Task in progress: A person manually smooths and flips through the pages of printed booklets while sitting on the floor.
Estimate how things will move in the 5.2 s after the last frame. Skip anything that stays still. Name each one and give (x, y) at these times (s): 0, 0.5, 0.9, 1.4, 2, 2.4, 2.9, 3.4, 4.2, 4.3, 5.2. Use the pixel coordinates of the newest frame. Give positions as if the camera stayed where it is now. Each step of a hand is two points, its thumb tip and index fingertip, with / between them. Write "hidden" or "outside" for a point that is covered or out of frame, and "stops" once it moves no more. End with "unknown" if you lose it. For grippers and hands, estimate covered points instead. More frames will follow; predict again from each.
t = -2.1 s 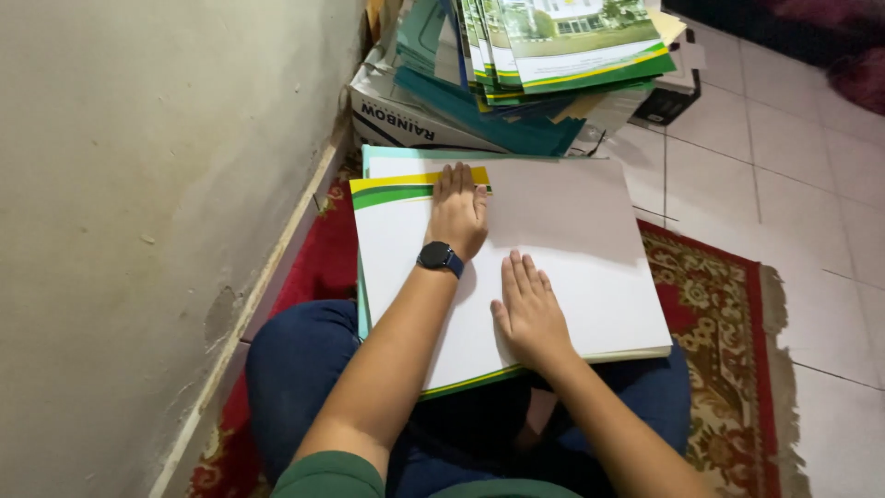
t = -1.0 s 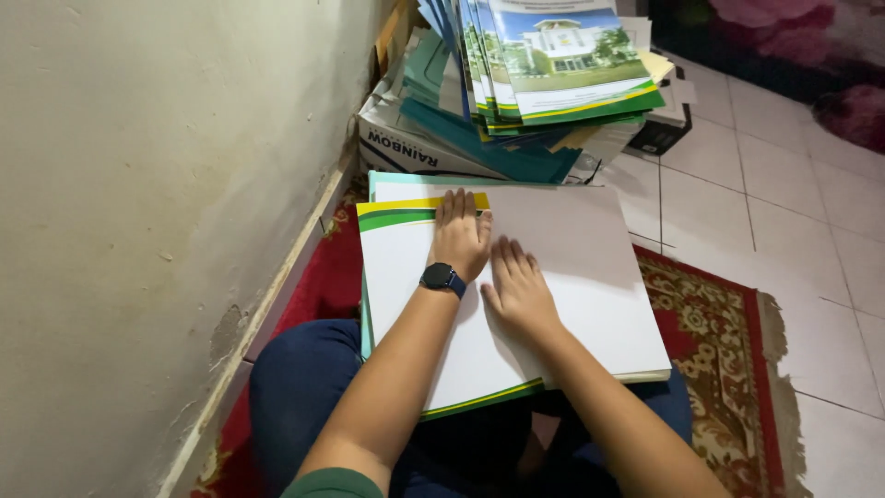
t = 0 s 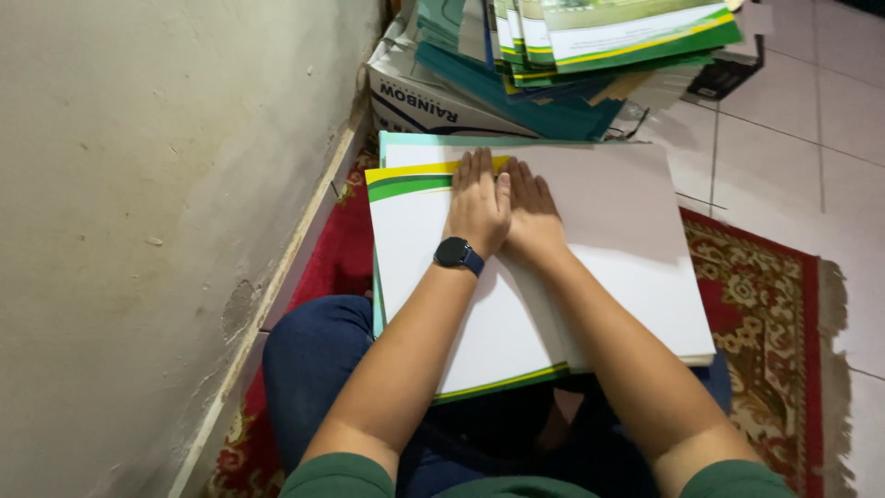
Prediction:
white folder with green-yellow trim and building photo: (463, 277) (458, 275) (459, 275) (460, 273) (447, 271) (460, 269) (457, 273) (455, 277) (468, 275) (490, 267) (616, 252)
left hand: (508, 178)/(488, 151) (508, 183)/(491, 157) (500, 190)/(491, 157) (538, 215)/(503, 176) (521, 181)/(509, 144) (521, 195)/(496, 153) (520, 189)/(490, 152) (510, 191)/(488, 152) (511, 198)/(524, 179) (526, 207)/(531, 206) (536, 310)/(551, 302)
right hand: (491, 218)/(502, 169) (494, 256)/(502, 213) (499, 224)/(503, 179) (528, 322)/(543, 275) (523, 319)/(539, 275) (500, 255)/(512, 211) (498, 199)/(495, 157) (528, 387)/(542, 339) (557, 340)/(549, 354) (585, 340)/(572, 352) (651, 477)/outside

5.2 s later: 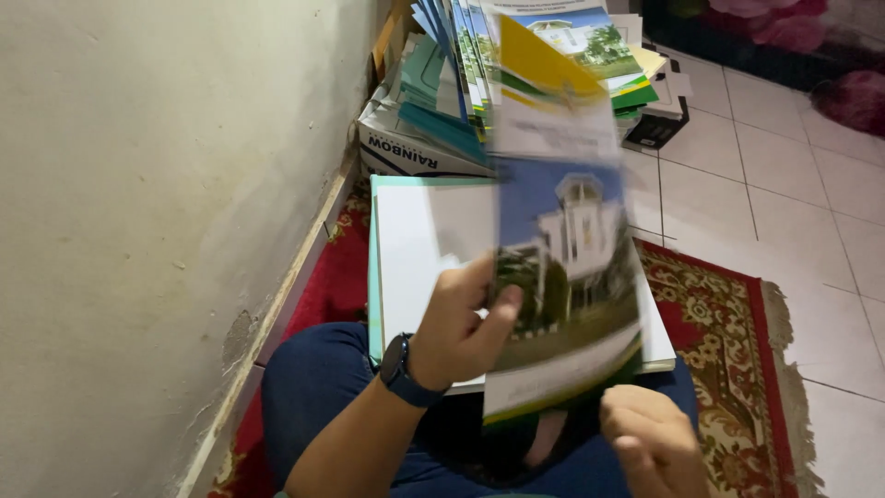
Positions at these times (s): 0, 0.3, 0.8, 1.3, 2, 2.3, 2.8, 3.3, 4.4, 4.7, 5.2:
white folder with green-yellow trim and building photo: (564, 235) (545, 184) (586, 252) (702, 117) (560, 36) (544, 27) (568, 58) stops
white folder with green-yellow trim and building photo: (449, 256) (449, 256) (449, 256) (449, 256) (449, 256) (449, 256) (449, 256) (574, 259) (537, 241) stops
left hand: (512, 298)/(523, 291) (504, 255)/(523, 225) (526, 260)/(529, 268) (496, 240)/(504, 235) (515, 285)/(514, 259) (522, 270)/(523, 270) (515, 286)/(513, 282) (509, 284)/(510, 279) (536, 267)/(536, 291) stops
right hand: (615, 433)/(627, 462) (614, 354)/(567, 347) (631, 360)/(602, 352) (723, 198)/(731, 178) unknown

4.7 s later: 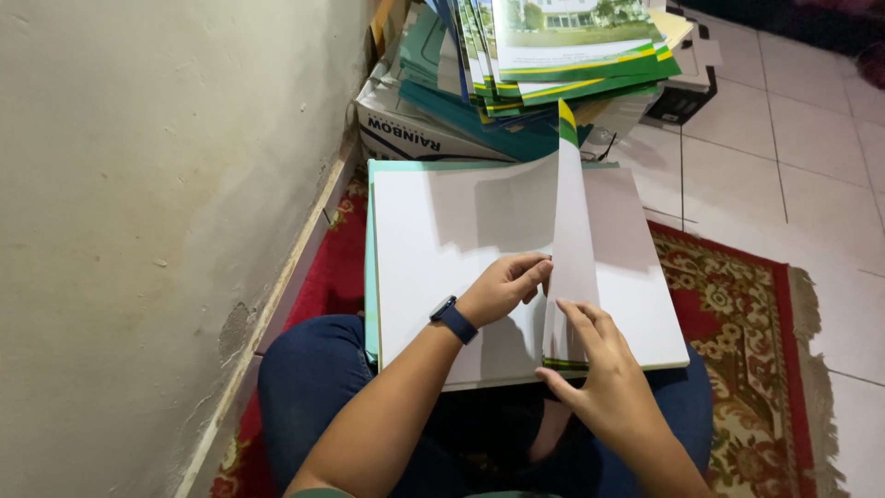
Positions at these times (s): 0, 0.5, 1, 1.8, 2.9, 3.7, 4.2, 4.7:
white folder with green-yellow trim and building photo: (542, 252) (540, 254) (538, 253) (551, 261) (543, 261) (470, 268) (449, 280) (449, 276)
left hand: (547, 266)/(548, 289) (544, 263)/(542, 291) (552, 289)/(551, 279) (553, 310)/(550, 312) (556, 322)/(550, 323) (437, 271)/(412, 277) (465, 263)/(448, 251) (473, 292)/(454, 265)
right hand: (542, 376)/(559, 302) (555, 369)/(564, 303) (584, 368)/(574, 296) (607, 365)/(598, 292) (589, 353)/(596, 284) (517, 314)/(524, 273) (520, 386)/(500, 346) (525, 338)/(536, 312)

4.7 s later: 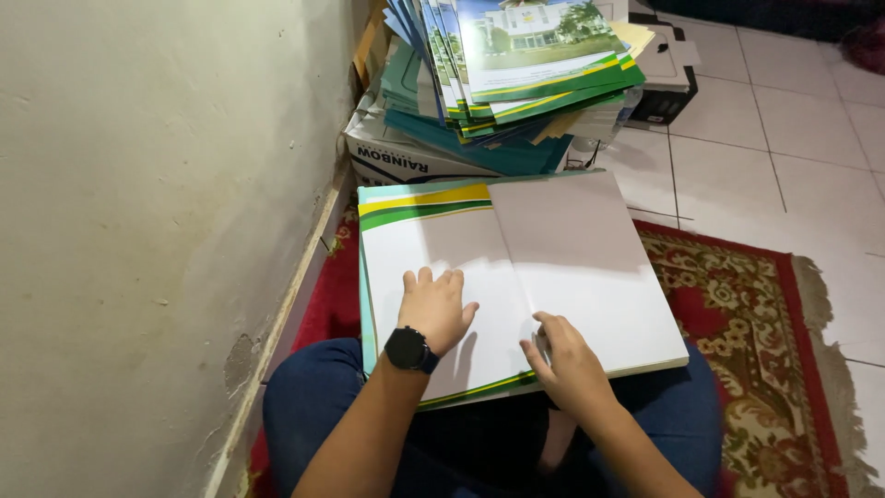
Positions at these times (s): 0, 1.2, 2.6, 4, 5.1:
white folder with green-yellow trim and building photo: (449, 290) (451, 288) (448, 304) (453, 309) (457, 306)
left hand: (473, 303)/(452, 279) (479, 302)/(457, 275) (480, 263)/(475, 234) (495, 260)/(481, 288) (463, 268)/(468, 278)
right hand: (526, 344)/(534, 318) (536, 356)/(532, 311) (496, 302)/(501, 263) (469, 244)/(473, 205) (472, 238)/(474, 202)

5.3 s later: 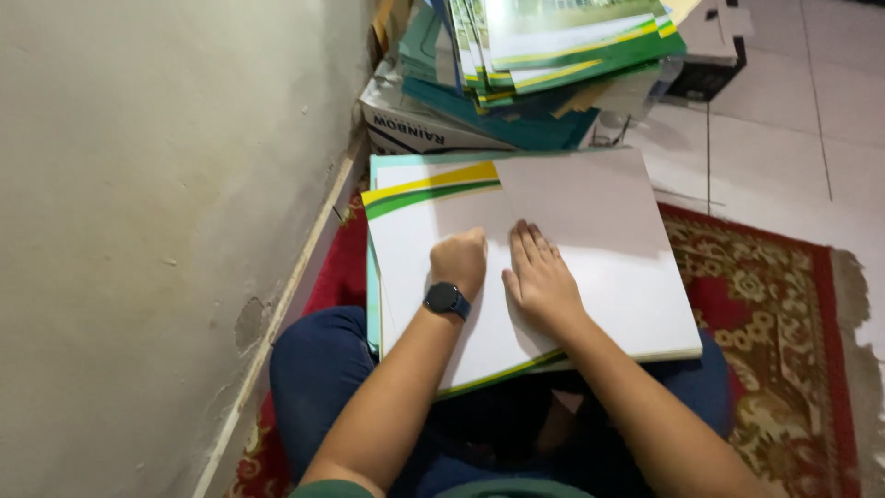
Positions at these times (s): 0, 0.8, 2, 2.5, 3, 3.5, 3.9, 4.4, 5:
white folder with green-yellow trim and building photo: (459, 277) (445, 276) (459, 282) (467, 278) (450, 252) (454, 271) (450, 264) (465, 274) (460, 270)
left hand: (473, 241)/(476, 251) (486, 169)/(471, 142) (479, 162)/(464, 145) (476, 163)/(463, 146) (529, 235)/(510, 199) (525, 175)/(504, 144) (515, 232)/(500, 193) (510, 225)/(490, 187) (507, 226)/(494, 191)
right hand: (503, 270)/(512, 231) (529, 303)/(547, 282) (509, 265)/(508, 227) (505, 256)/(511, 217) (526, 301)/(535, 257) (534, 307)/(546, 263) (520, 288)/(526, 249) (493, 219)/(493, 176) (547, 323)/(567, 293)

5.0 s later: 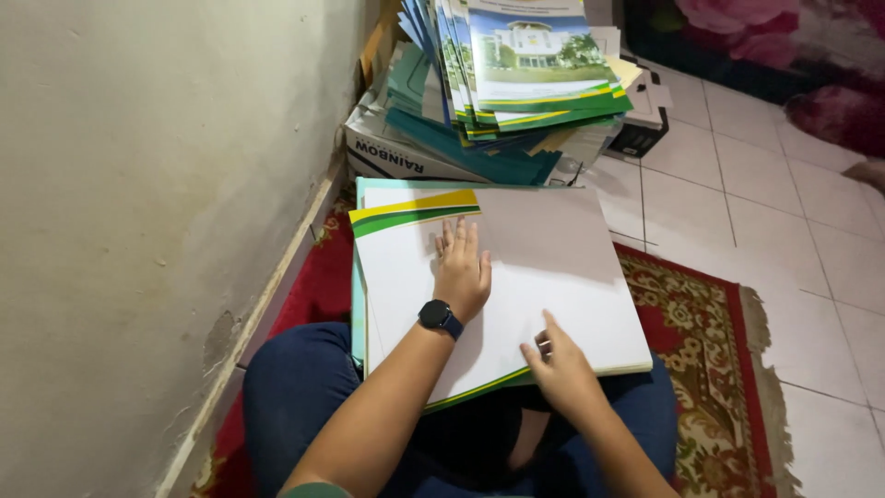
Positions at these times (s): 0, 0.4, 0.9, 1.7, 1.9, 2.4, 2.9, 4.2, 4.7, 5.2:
white folder with green-yellow trim and building photo: (442, 297) (521, 266) (540, 244) (601, 150) (578, 86) (532, 91) stops
white folder with green-yellow trim and building photo: (532, 284) (532, 284) (532, 284) (532, 284) (532, 284) (532, 284) (493, 275) (512, 269) stops
left hand: (486, 257)/(474, 225) (510, 274)/(524, 260) (528, 297)/(531, 284) (500, 258)/(497, 219) (497, 282)/(498, 268) (507, 302)/(508, 275) (519, 308)/(505, 274) (528, 290)/(537, 289) (530, 296)/(534, 290) (520, 296)/(527, 296)
right hand: (526, 347)/(541, 320) (623, 314)/(620, 307) (558, 361)/(565, 321) (584, 286)/(592, 265) (556, 159)/(564, 147) (563, 261)/(562, 265) (622, 323)/(635, 308) (537, 365)/(554, 304) (535, 356)/(577, 292) (594, 337)/(620, 285)

